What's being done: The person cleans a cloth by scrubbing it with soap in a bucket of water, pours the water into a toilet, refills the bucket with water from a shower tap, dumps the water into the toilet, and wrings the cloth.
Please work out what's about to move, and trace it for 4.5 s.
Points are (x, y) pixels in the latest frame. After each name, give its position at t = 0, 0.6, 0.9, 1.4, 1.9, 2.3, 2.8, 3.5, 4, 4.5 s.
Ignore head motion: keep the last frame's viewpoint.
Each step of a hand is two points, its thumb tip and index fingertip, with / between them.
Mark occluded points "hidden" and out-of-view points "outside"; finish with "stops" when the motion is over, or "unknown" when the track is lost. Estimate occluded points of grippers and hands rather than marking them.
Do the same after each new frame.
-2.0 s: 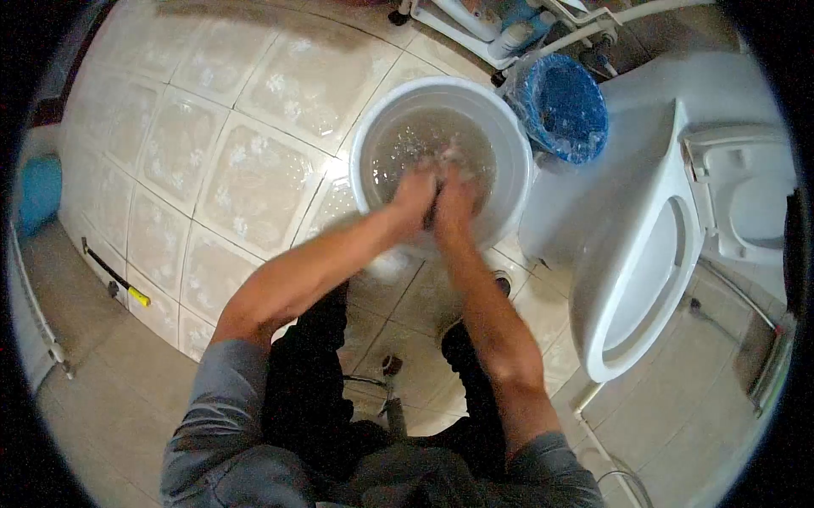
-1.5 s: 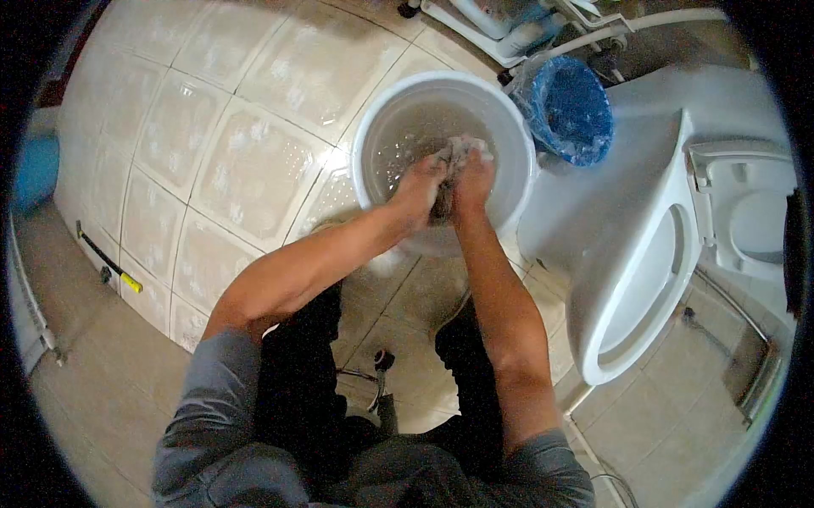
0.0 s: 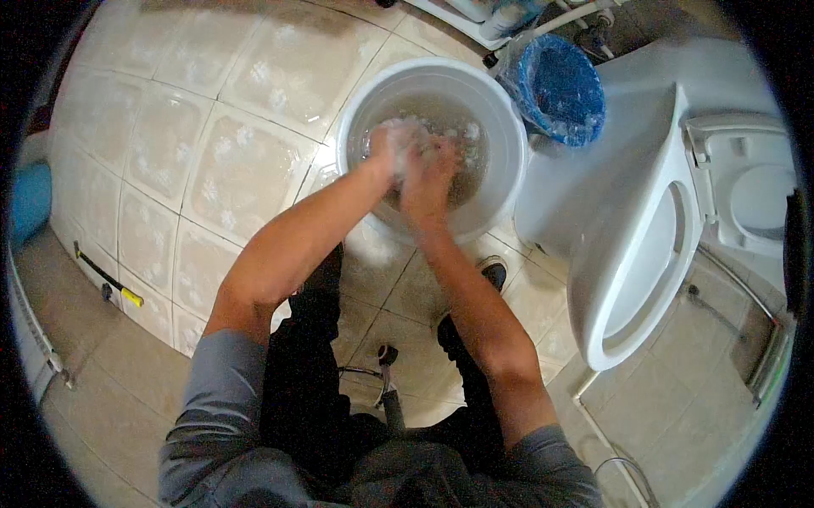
grey cloth: (404, 146) (430, 152) (458, 144) (435, 133) (434, 147) (441, 149) (411, 132) (420, 139) (408, 132) (436, 150)
left hand: (420, 135)/(428, 132) (421, 116)/(436, 117) (419, 129)/(426, 122) (440, 129)/(446, 136) (430, 129)/(443, 131) (413, 125)/(427, 135) (391, 115)/(420, 119) (419, 122)/(433, 137) (411, 128)/(420, 133) (430, 141)/(441, 131)
right hand: (429, 140)/(443, 132) (457, 138)/(444, 127) (479, 147)/(489, 131) (418, 133)/(438, 129) (440, 134)/(449, 129) (473, 126)/(481, 124) (436, 160)/(457, 134) (409, 154)/(424, 142) (428, 137)/(426, 149) (468, 132)/(458, 134)

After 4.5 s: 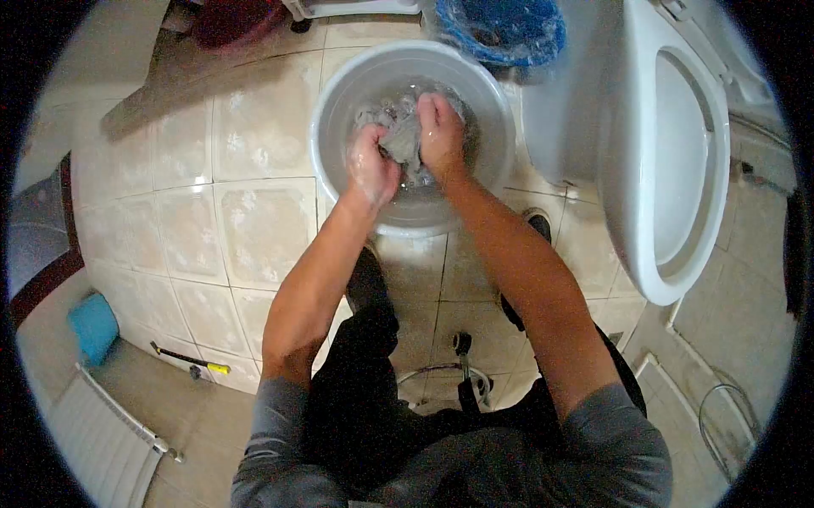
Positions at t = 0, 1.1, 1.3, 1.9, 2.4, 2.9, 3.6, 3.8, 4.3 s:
grey cloth: (402, 137) (394, 155) (411, 151) (410, 142) (381, 148) (405, 158) (398, 139) (391, 135) (362, 154)
left hand: (387, 133)/(394, 118) (389, 124)/(404, 128) (388, 121)/(407, 128) (370, 133)/(389, 124) (383, 129)/(400, 129) (365, 125)/(394, 124) (383, 131)/(386, 117) (386, 133)/(379, 112) (372, 121)/(392, 121)
right hand: (425, 105)/(420, 110) (401, 128)/(405, 122) (416, 117)/(418, 109) (426, 111)/(429, 102) (385, 141)/(395, 140) (412, 108)/(412, 103) (424, 116)/(421, 106) (415, 128)/(418, 119) (352, 178)/(360, 155)

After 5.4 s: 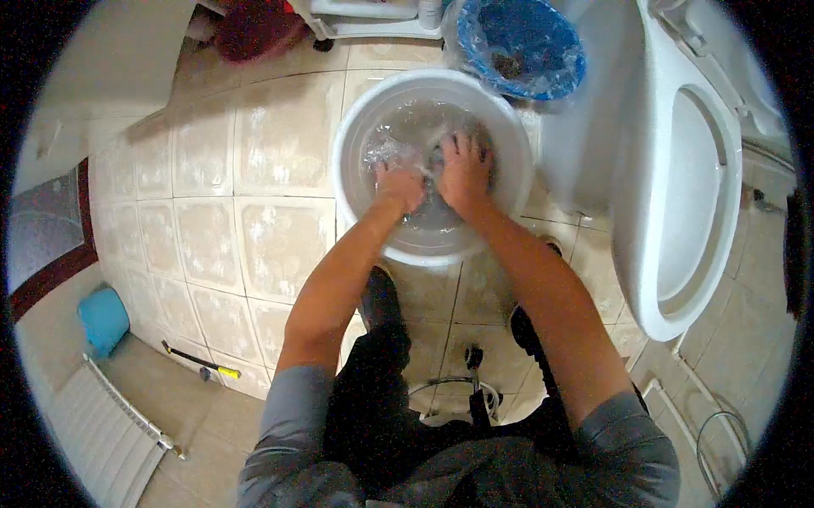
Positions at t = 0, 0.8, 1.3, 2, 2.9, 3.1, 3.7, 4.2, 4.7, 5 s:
grey cloth: (439, 163) (403, 168) (420, 176) (413, 162) (391, 172) (399, 176) (433, 175) (402, 184) (418, 180) (418, 173)
left hand: (417, 194)/(415, 172) (405, 141)/(425, 145) (370, 152)/(401, 164) (408, 154)/(428, 154) (377, 142)/(410, 153) (394, 146)/(419, 156) (388, 153)/(403, 152) (377, 146)/(407, 149) (400, 149)/(422, 147) (368, 156)/(396, 161)
right hand: (442, 165)/(451, 136) (391, 171)/(404, 172) (447, 163)/(467, 141) (403, 175)/(414, 180) (380, 181)/(398, 161) (367, 189)/(389, 177) (451, 143)/(473, 133) (374, 199)/(391, 182) (415, 143)/(427, 147) (442, 158)/(464, 132)

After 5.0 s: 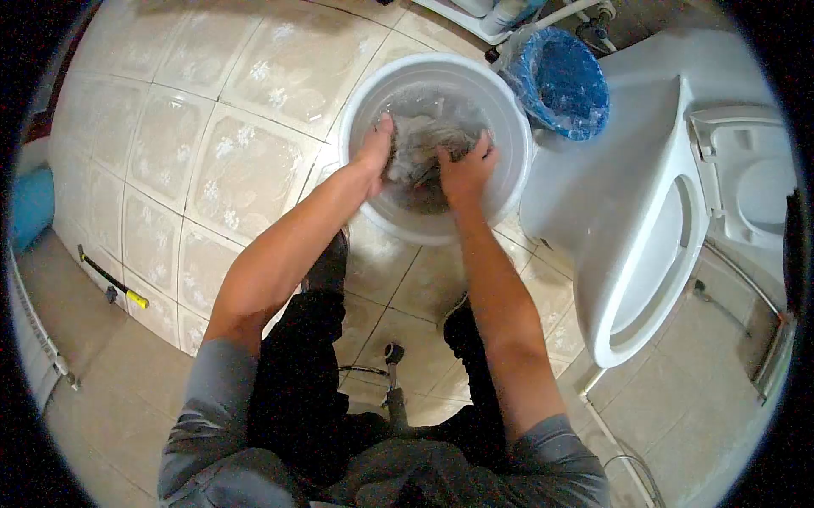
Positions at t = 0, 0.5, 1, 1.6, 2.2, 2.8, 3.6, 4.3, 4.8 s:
grey cloth: (422, 150) (409, 152) (426, 152) (442, 144) (451, 156) (440, 156) (452, 144) (439, 162) (438, 160)
left hand: (389, 112)/(406, 130) (410, 126)/(428, 125) (416, 119)/(420, 131) (416, 160)/(428, 111) (437, 131)/(448, 94) (459, 116)/(439, 108) (436, 147)/(432, 131) (449, 130)/(470, 125) (473, 132)/(459, 128)
right hand: (449, 146)/(478, 132) (380, 154)/(399, 151) (449, 130)/(458, 135) (451, 160)/(441, 122) (490, 137)/(438, 125) (423, 168)/(419, 151) (457, 139)/(440, 130) (450, 160)/(414, 155) (415, 157)/(416, 153)

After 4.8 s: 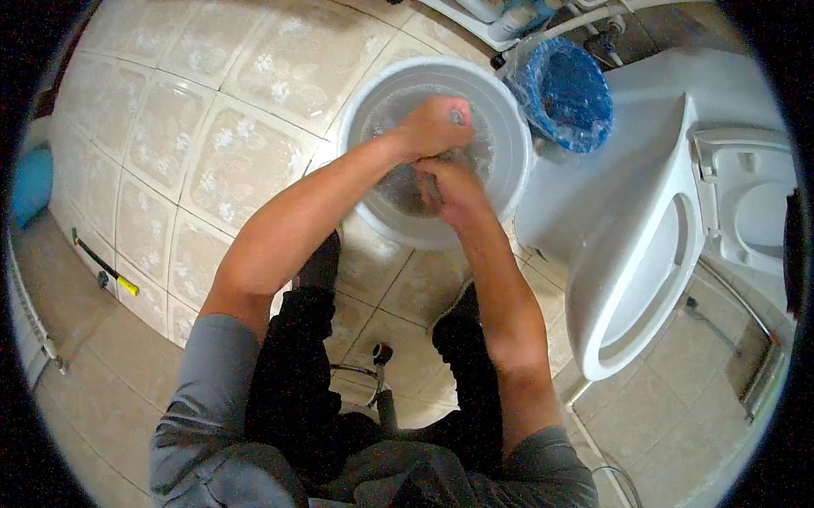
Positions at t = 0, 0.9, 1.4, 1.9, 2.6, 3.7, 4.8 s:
grey cloth: (439, 165) (460, 170) hidden hidden (420, 175) (324, 169) hidden
white plastic basin: (435, 152) (435, 152) (435, 152) (435, 152) (435, 152) (448, 189) (702, 359)
left hand: (477, 139)/(462, 134) (494, 134)/(509, 133) (504, 107)/(495, 103) (565, 45)/(542, 33) (423, 116)/(427, 109) (352, 89)/(360, 103) unknown
right hand: (416, 161)/(418, 156) (437, 162)/(429, 173) (453, 152)/(455, 150) (506, 155)/(535, 137) (460, 213)/(507, 181) (465, 295)/(461, 272) (626, 428)/(610, 390)

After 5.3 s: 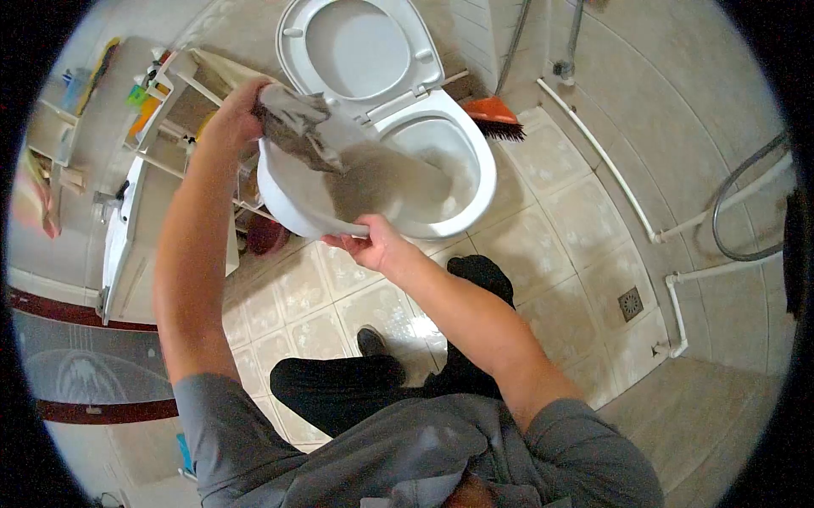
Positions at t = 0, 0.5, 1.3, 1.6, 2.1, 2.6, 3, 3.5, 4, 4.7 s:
grey cloth: (298, 124) (343, 91) (387, 77) (368, 87) (264, 249) (406, 247) (583, 340) (599, 347) (601, 348) (584, 340)
white plastic basin: (341, 171) (335, 152) (366, 126) (362, 127) (315, 160) (516, 128) (662, 231) (676, 261) (674, 264) (665, 263)
left hand: (273, 76)/(285, 84) (317, 41)/(329, 48) (367, 24)/(394, 36) (336, 30)/(364, 41) (225, 215)/(236, 204) (436, 176)/(450, 177) (615, 280)/(612, 267) (637, 297)/(632, 291) (639, 300)/(633, 293) (623, 291)/(618, 291)
right hand: (354, 220)/(339, 229) (341, 209)/(319, 202) (358, 181)/(335, 171) (359, 186)/(336, 175) (359, 213)/(368, 201) (613, 238)/(592, 229) unknown

